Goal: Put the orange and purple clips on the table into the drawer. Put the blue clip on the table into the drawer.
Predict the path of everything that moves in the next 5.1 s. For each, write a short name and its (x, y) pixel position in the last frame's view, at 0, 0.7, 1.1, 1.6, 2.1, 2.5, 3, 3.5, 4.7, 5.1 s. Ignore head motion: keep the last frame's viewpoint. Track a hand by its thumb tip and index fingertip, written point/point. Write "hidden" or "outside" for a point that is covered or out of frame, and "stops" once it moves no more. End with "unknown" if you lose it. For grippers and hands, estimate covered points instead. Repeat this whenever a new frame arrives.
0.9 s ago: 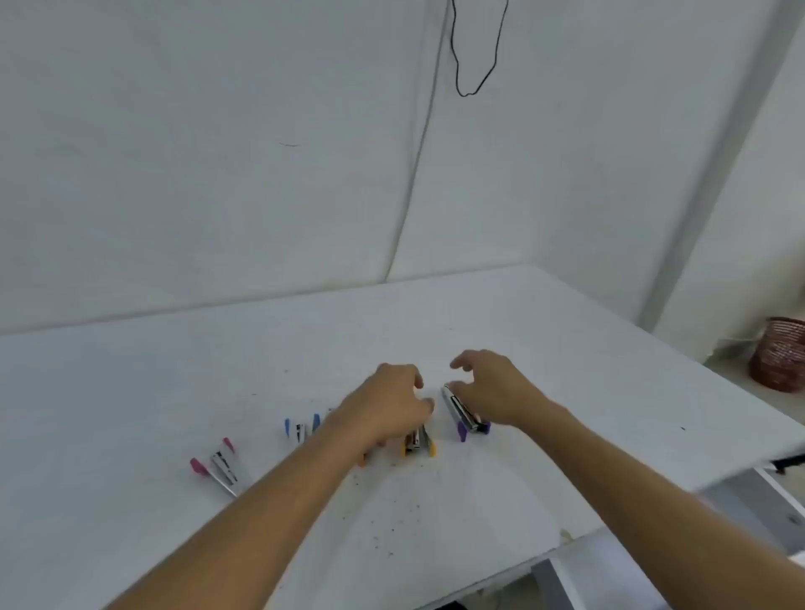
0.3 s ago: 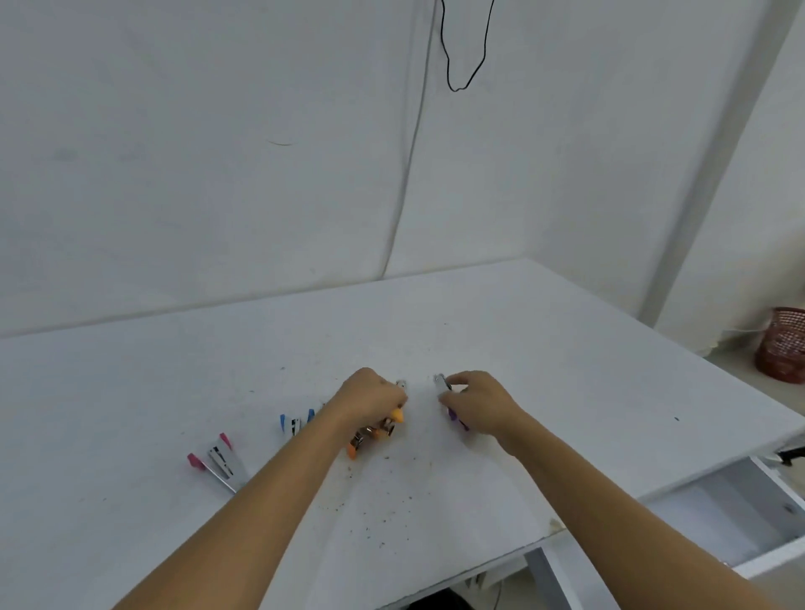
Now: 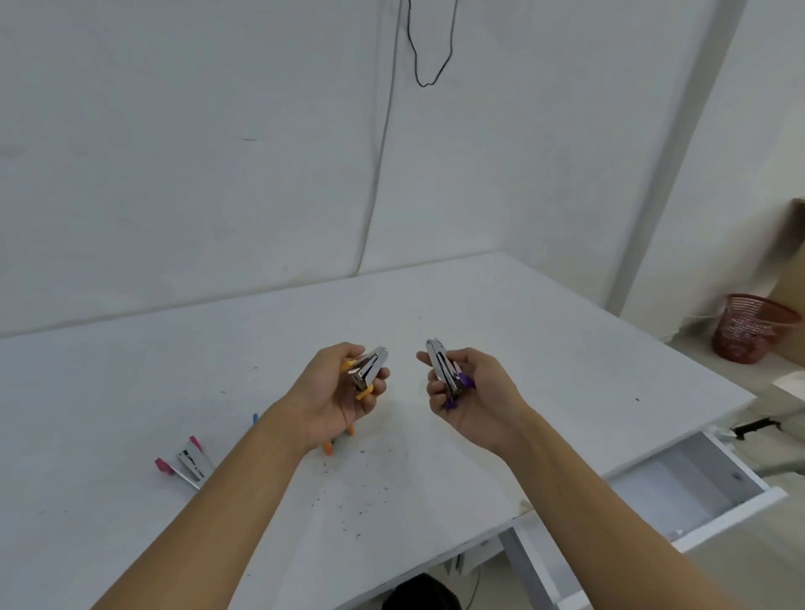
yellow-orange tipped stapler clip: (367, 372) (664, 545) (580, 497) (601, 496) (601, 516) stops
purple tipped stapler clip: (447, 371) (708, 496) (640, 485) (632, 488) (625, 505) stops
orange tipped stapler clip: (335, 438) (335, 438) (335, 438) (335, 438) (335, 438) (335, 438) (312, 420) (374, 411) (648, 490) (657, 475)
blue tipped stapler clip: (257, 420) (257, 420) (257, 420) (257, 420) (257, 420) (257, 420) (257, 420) (304, 420) hidden hidden
left hand: (367, 355)/(389, 364) (669, 553)/(675, 533) (589, 530)/(579, 495) (619, 516)/(611, 509) (607, 509)/(589, 462) (369, 447)/(364, 431) (256, 440)/(243, 420) (288, 436)/(287, 420) (581, 539)/(581, 532) (595, 535)/(598, 528)
right hand: (441, 361)/(412, 361) (716, 504)/(692, 506) (668, 503)/(646, 484) (629, 496)/(636, 506) (603, 438)/(585, 440) (428, 415)/(414, 419) (310, 422)/(314, 383) (373, 399)/(363, 406) (670, 493)/(651, 476) (670, 491)/(658, 472)

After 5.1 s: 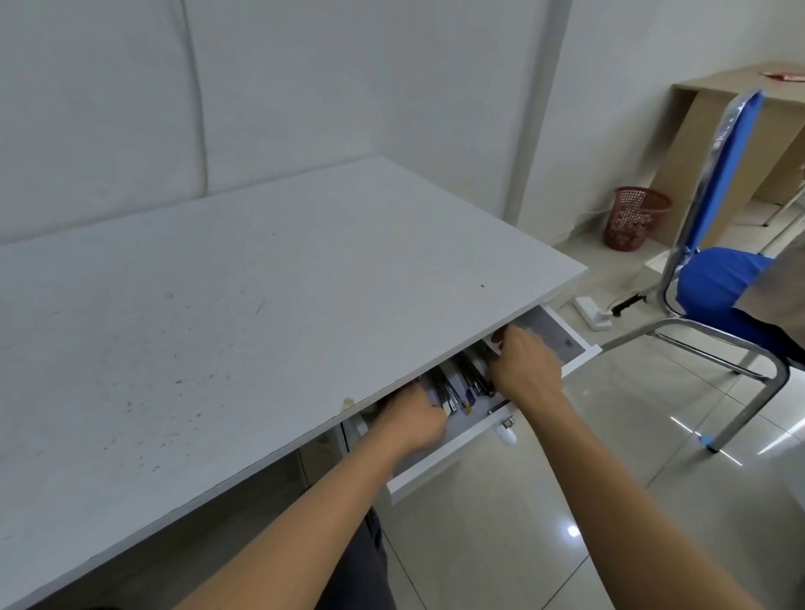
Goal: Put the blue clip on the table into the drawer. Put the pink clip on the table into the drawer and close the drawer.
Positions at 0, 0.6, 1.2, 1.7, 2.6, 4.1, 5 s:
pink tipped stapler clip: outside outside outside outside (502, 377) (478, 367) hidden
white desk drawer: (472, 394) (472, 394) (472, 394) (472, 394) (472, 394) (484, 383) (458, 359)
left hand: (429, 413)/(424, 407) (370, 389)/(388, 370) outside outside (441, 418)/(451, 385) (444, 389)/(422, 328) (430, 396)/(420, 325)
right hand: (505, 362)/(500, 348) (407, 318)/(388, 315) (8, 418)/(6, 409) outside/(37, 406) (509, 383)/(516, 377) (492, 408)/(498, 408) (426, 360)/(425, 350)

